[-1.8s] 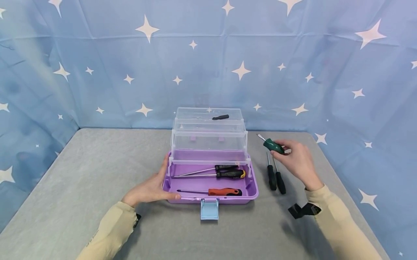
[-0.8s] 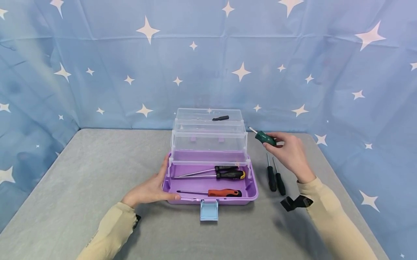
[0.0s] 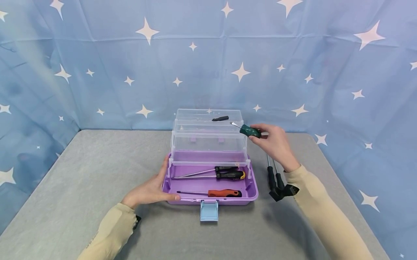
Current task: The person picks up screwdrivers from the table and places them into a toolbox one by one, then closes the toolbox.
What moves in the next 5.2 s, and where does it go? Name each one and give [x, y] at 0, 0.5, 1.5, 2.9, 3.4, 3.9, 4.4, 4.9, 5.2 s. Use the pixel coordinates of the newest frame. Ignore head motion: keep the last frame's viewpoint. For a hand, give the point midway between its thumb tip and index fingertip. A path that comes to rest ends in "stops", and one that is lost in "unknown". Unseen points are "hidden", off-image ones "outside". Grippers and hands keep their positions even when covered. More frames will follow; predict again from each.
stubby green-handled screwdriver: [248, 131] [237, 130] [218, 128] stops
right hand: [256, 132] [245, 131] [227, 126] [254, 136] [262, 142] [269, 151] [273, 158] [276, 167] [277, 171]

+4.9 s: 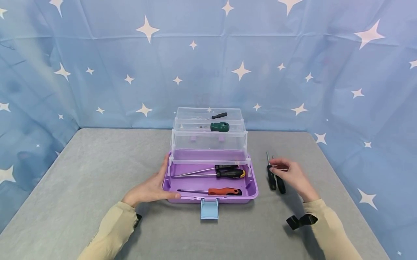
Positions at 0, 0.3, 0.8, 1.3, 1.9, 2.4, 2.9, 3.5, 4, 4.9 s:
slim black-handled screwdriver: [270, 170] [270, 170] [270, 170] [269, 169] [267, 170] [265, 167] [267, 163] [268, 160] [268, 158] [265, 156]
right hand: [276, 166] [277, 169] [276, 173] [274, 172] [275, 174] [273, 171] [275, 167] [276, 164] [276, 161] [273, 161]

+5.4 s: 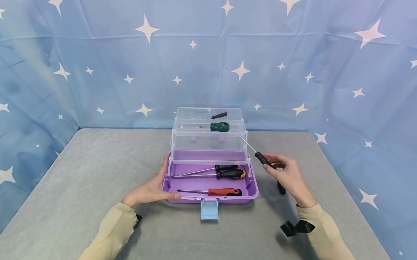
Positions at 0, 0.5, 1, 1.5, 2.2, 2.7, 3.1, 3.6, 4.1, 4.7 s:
slim black-handled screwdriver: [260, 157] [253, 154] [245, 151] [239, 149] [231, 148] [225, 147] [222, 148] [217, 150] [213, 153] [214, 150]
right hand: [268, 161] [261, 157] [255, 155] [249, 151] [241, 151] [235, 149] [232, 150] [227, 151] [222, 152] [233, 152]

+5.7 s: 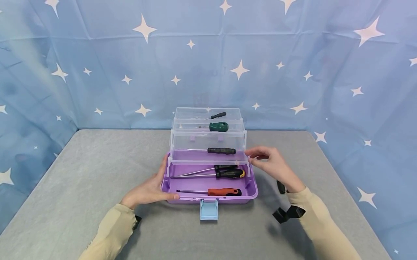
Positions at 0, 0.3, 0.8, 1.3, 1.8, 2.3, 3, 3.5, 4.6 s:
slim black-handled screwdriver: [281, 186] [281, 186] [281, 186] [281, 186] [281, 186] [281, 186] [281, 186] [281, 186] [278, 176]
right hand: [253, 157] [256, 159] [261, 162] [265, 164] [268, 166] [273, 169] [278, 171] [283, 173] [284, 180]

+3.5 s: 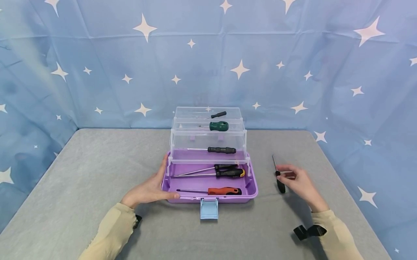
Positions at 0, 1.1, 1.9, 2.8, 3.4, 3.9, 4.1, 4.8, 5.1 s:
slim black-handled screwdriver: [278, 175] [279, 175] [278, 174] [277, 171] [276, 170] [277, 168] [277, 167] [276, 163] [274, 162]

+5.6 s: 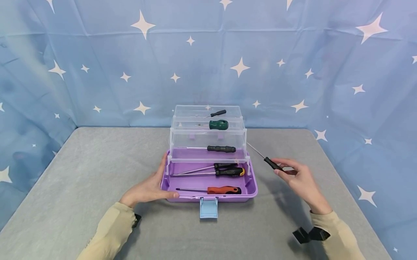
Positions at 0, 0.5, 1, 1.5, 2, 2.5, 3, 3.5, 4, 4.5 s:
slim black-handled screwdriver: [268, 161] [260, 158] [250, 155] [243, 152] [236, 150] [227, 151] [222, 152] [216, 155] stops
right hand: [279, 166] [269, 162] [260, 159] [252, 155] [245, 153] [237, 153] [232, 153] [228, 154] [242, 149] [252, 151]

